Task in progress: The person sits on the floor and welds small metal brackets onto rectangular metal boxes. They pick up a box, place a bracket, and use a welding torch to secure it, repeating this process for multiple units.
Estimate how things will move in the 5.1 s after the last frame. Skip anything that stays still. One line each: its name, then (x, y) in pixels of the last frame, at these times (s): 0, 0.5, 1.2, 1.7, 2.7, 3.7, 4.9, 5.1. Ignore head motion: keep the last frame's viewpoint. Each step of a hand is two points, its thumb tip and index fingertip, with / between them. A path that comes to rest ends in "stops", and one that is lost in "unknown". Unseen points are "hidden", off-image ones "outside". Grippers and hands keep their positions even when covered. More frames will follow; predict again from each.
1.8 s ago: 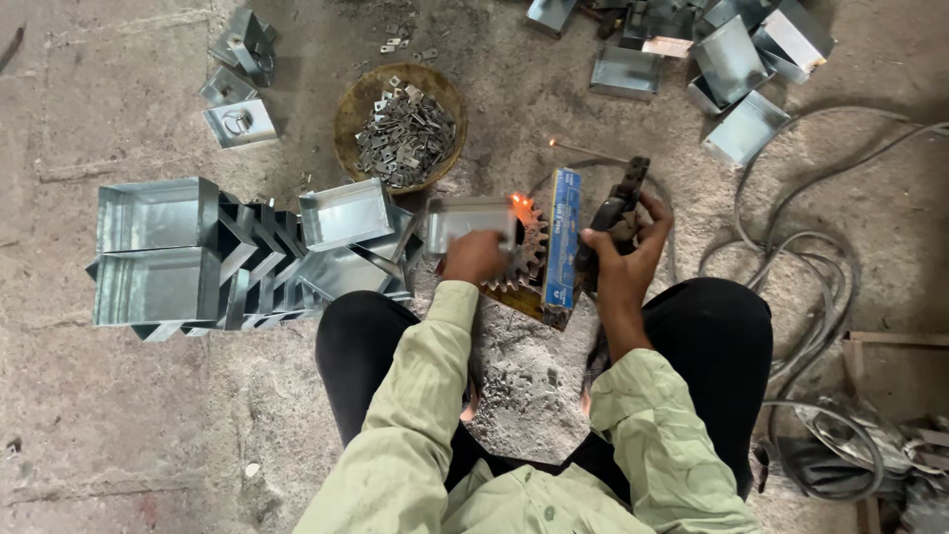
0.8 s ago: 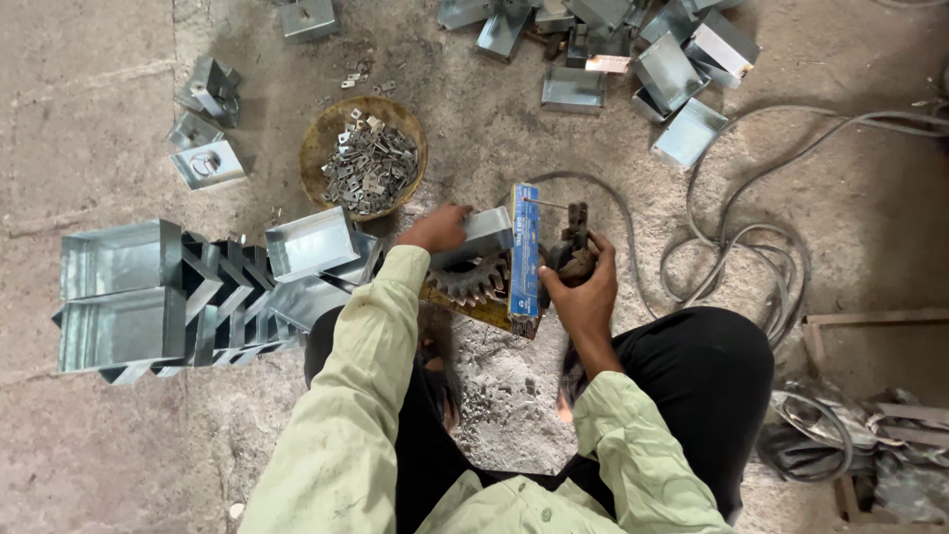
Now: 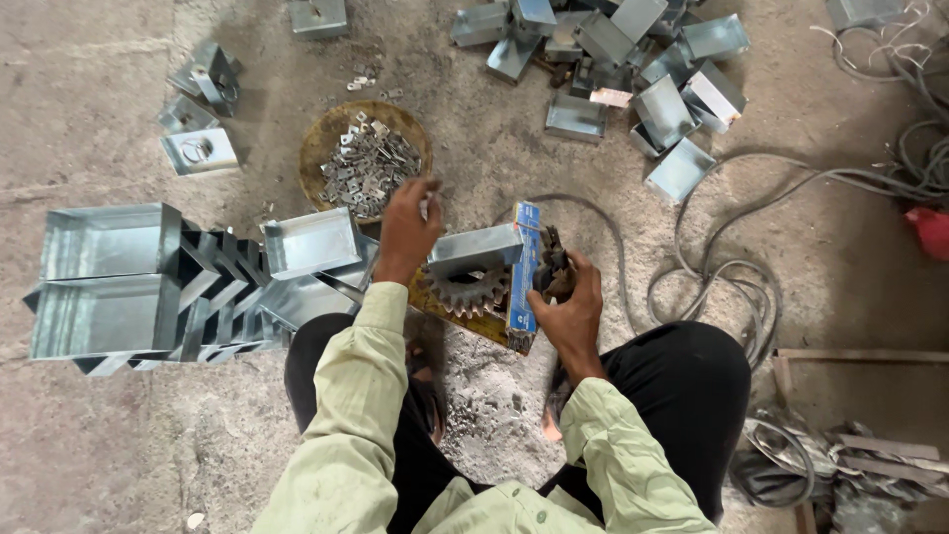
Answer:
black welding electrode holder: (553, 264) (556, 262) (553, 262) (573, 257) (544, 261) (531, 265) (567, 260) (577, 267)
rectangular metal box: (476, 249) (476, 249) (476, 249) (476, 249) (447, 217) (441, 227) (464, 97) (574, 60)
left hand: (433, 200)/(438, 184) (422, 184)/(424, 172) (429, 185)/(430, 173) (418, 182)/(414, 169) (448, 223)/(448, 224) (446, 230)/(451, 233) (497, 165)/(500, 154) (510, 183)/(518, 165)
right hand: (532, 290)/(567, 251) (533, 287)/(567, 248) (533, 286)/(564, 248) (543, 277)/(586, 244) (524, 290)/(559, 249) (512, 292)/(540, 247) (539, 283)/(581, 251) (545, 283)/(590, 255)

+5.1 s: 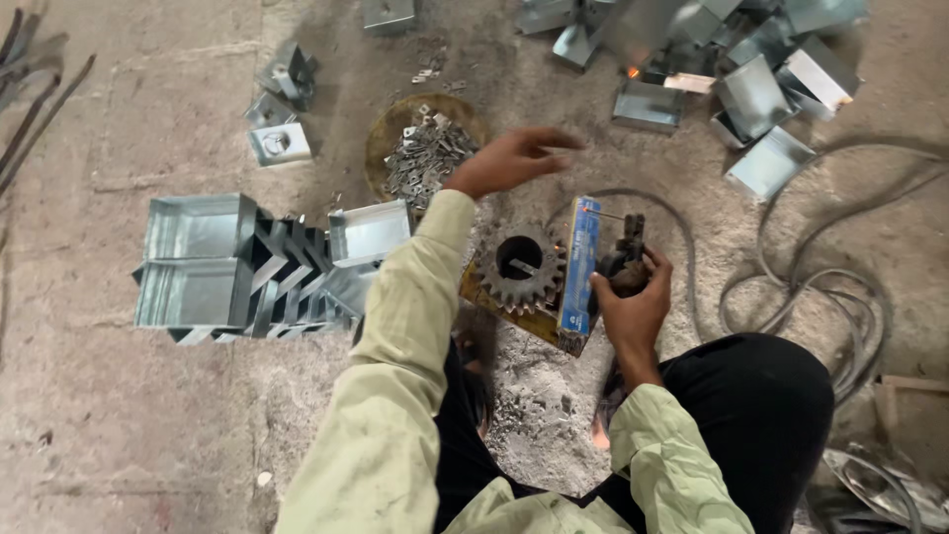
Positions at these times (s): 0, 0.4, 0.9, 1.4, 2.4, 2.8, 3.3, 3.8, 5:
black welding electrode holder: (627, 257) (624, 253) (629, 280) (609, 247) (587, 244) (583, 250) (587, 241) (589, 243) (598, 240)
rectangular metal box: (641, 30) (717, 32) (717, 32) (717, 32) (717, 32) hidden hidden hidden hidden
rectangular metal box: (369, 233) (369, 233) (416, 183) (519, 223) (499, 217) (499, 217) (499, 217) (499, 217) (509, 199)
left hand: (560, 165)/(570, 146) (392, 272)/(388, 264) (394, 177)/(385, 156) (525, 244)/(531, 209) (453, 176)/(452, 166) (457, 176)/(456, 161) (449, 169)/(448, 149) (451, 167)/(449, 147) (507, 201)/(502, 196)
right hand: (592, 272)/(643, 245) (592, 274)/(642, 248) (645, 262)/(633, 264) (579, 277)/(625, 232) (566, 282)/(596, 231) (564, 279)/(594, 229) (564, 274)/(597, 227) (567, 278)/(600, 235) (572, 276)/(618, 231)

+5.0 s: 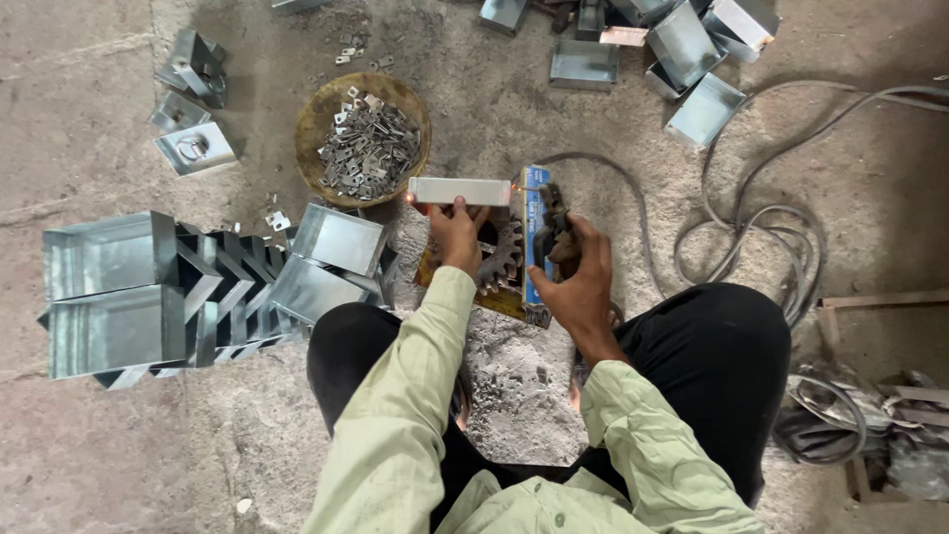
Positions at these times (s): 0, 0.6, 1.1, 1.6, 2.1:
left hand: (459, 196)/(454, 191) (458, 200)/(462, 197) (462, 205)/(466, 207) (456, 203)/(459, 209) (480, 233)/(477, 215)

